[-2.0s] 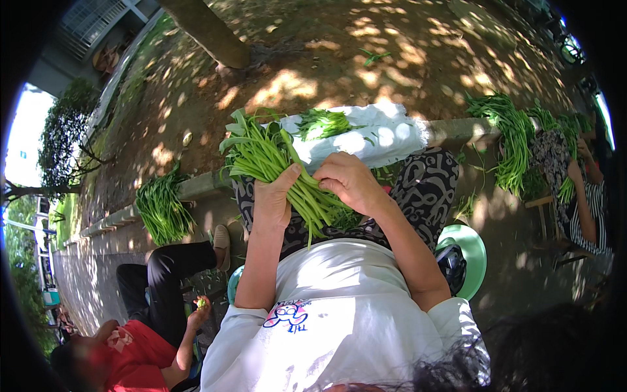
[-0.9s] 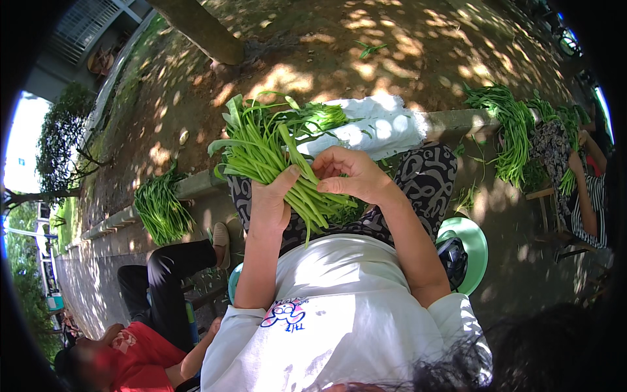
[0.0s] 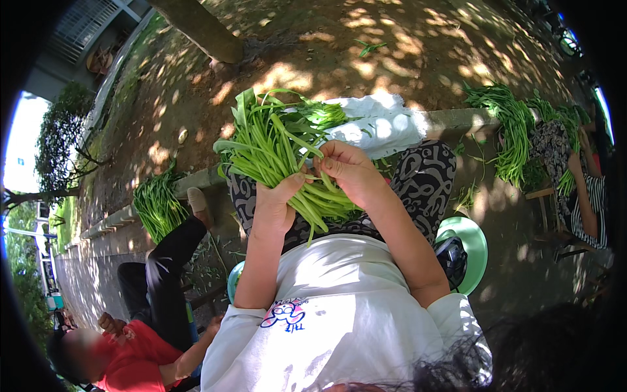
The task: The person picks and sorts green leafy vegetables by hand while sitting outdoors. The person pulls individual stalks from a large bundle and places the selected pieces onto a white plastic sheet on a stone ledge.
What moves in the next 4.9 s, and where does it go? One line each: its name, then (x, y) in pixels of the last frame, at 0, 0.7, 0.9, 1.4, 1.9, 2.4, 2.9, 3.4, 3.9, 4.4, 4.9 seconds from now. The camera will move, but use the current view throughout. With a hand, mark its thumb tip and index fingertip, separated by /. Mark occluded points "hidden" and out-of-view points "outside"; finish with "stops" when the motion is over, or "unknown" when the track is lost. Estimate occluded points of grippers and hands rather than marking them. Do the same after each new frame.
bunch of green leafy stalks: (278, 165) (275, 165) (270, 162) (277, 164) (268, 159) (283, 166) (261, 162) (265, 164) (271, 166) (276, 172) (277, 173)
left hand: (304, 178)/(297, 158) (298, 172)/(288, 155) (306, 173)/(292, 157) (304, 173)/(291, 154) (305, 176)/(294, 159) (303, 178)/(298, 159) (293, 168)/(280, 153) (301, 170)/(286, 154) (303, 172)/(292, 160) (293, 169)/(283, 156) (278, 165)/(278, 153)
right hand: (322, 164)/(318, 160) (316, 178)/(314, 167) (314, 176)/(316, 167) (312, 175)/(313, 172) (315, 177)/(321, 170) (316, 179)/(315, 174) (316, 181)/(316, 170) (345, 138)/(340, 145) (334, 157)/(338, 156) (325, 164)/(318, 158) (331, 188)/(323, 185)

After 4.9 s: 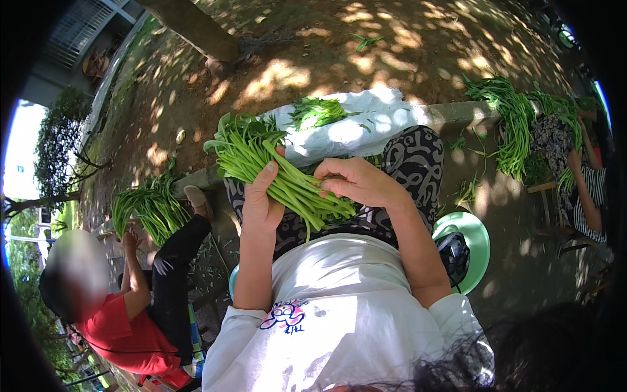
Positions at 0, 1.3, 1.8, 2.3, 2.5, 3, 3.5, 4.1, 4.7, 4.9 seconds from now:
bunch of green leafy stalks: (272, 172) (238, 172) (253, 167) (260, 163) (262, 165) (261, 162) (262, 163) (264, 162) (261, 160) (258, 160)
left hand: (273, 164)/(273, 152) (249, 164)/(240, 156) (274, 166)/(265, 157) (290, 169)/(279, 157) (285, 170)/(274, 157) (298, 173)/(281, 155) (298, 172)/(281, 154) (298, 170)/(281, 149) (297, 175)/(284, 156) (296, 172)/(283, 154)
right hand: (327, 187)/(319, 183) (357, 131)/(346, 133) (339, 149)/(329, 152) (316, 180)/(309, 179) (314, 180)/(308, 178) (323, 153)/(319, 160) (341, 149)/(338, 140) (319, 174)/(314, 164) (314, 178)/(314, 176) (314, 169)/(314, 176)

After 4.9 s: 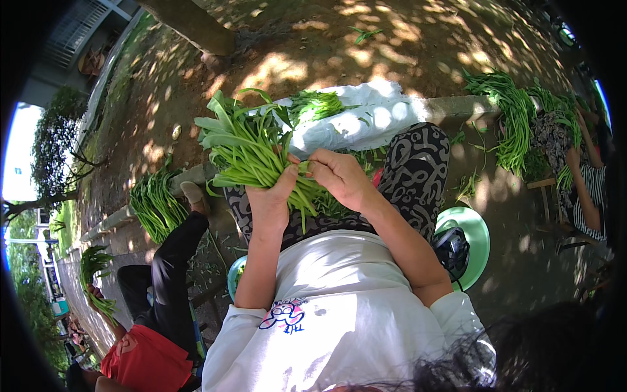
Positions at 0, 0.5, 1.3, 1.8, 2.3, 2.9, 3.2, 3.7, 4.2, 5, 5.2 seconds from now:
bunch of green leafy stalks: (255, 157) (252, 158) (260, 162) (256, 165) (263, 164) (276, 162) (282, 157) (284, 164) stops
left hand: (294, 168)/(281, 150) (293, 165)/(279, 150) (296, 167)/(276, 150) (277, 160)/(264, 144) (277, 159)/(267, 141) (303, 166)/(293, 143) (306, 167)/(299, 144) (294, 156)/(295, 144) (294, 162)/(291, 147) (289, 162)/(284, 145) (292, 162)/(285, 146)
right hand: (313, 166)/(312, 172) (308, 155)/(304, 168) (323, 154)/(322, 141) (345, 140)/(346, 128) (304, 178)/(306, 166) (308, 153)/(308, 153) (317, 147)/(314, 149) (301, 171)/(304, 155) (310, 163)/(307, 153) (316, 161)/(311, 149) (305, 177)/(304, 160)

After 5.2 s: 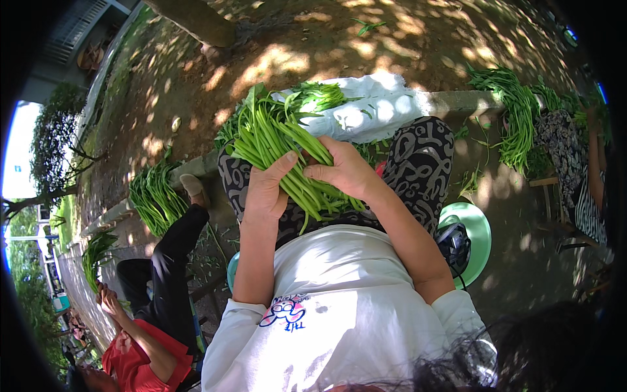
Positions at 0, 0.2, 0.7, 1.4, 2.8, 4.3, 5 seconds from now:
bunch of green leafy stalks: (288, 159) (290, 155) (289, 157) (300, 154) (296, 155) (294, 154) (305, 151)
right hand: (306, 169)/(306, 152) (322, 142)/(319, 134) (302, 169)/(308, 148) (349, 121)/(346, 123) (310, 164)/(308, 141) (300, 174)/(290, 150) (325, 141)/(328, 125)

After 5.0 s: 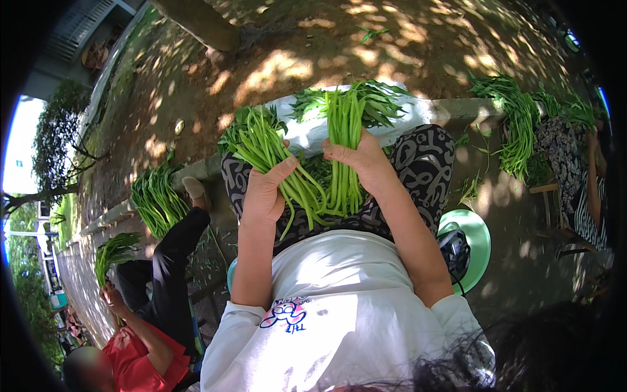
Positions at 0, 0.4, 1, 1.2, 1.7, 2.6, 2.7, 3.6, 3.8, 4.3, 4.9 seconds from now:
bunch of green leafy stalks: (308, 157) (300, 155) (316, 156) (301, 155) (322, 155) (316, 155) (321, 152) (307, 156) (315, 154) stops
left hand: (293, 160)/(285, 145) (297, 164)/(295, 149) (283, 159)/(280, 145) (299, 160)/(293, 143) (270, 154)/(272, 146) (286, 156)/(285, 146) (274, 151)/(273, 141) (294, 151)/(294, 144) (282, 149)/(284, 144) (297, 155)/(293, 140) (306, 165)/(299, 144)
right hand: (328, 147)/(331, 132) (316, 168)/(312, 147) (344, 137)/(345, 128) (310, 167)/(307, 141) (365, 125)/(367, 119) (346, 142)/(344, 131) (364, 127)/(363, 123) (310, 163)/(315, 138) (330, 148)/(330, 136) (325, 152)/(326, 131) (322, 160)/(323, 134)

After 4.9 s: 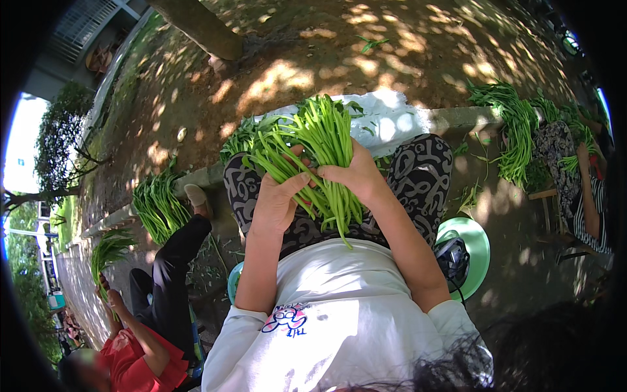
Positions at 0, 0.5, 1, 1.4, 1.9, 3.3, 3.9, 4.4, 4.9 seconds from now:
bunch of green leafy stalks: (315, 163) (309, 168) (309, 164) (313, 166) (311, 166) (318, 161) (313, 164) (343, 159) (314, 164)
left hand: (307, 174)/(301, 154) (308, 171)/(300, 157) (298, 167)/(291, 158) (297, 172)/(296, 154) (301, 169)/(297, 154) (305, 172)/(303, 152) (301, 170)/(296, 161) (278, 161)/(285, 146) (286, 158)/(295, 146)
right hand: (322, 170)/(323, 144) (314, 185)/(305, 160) (319, 182)/(310, 156) (317, 180)/(306, 153) (314, 182)/(307, 154) (319, 173)/(315, 148) (313, 183)/(305, 158) (336, 157)/(331, 139) (310, 188)/(302, 153)

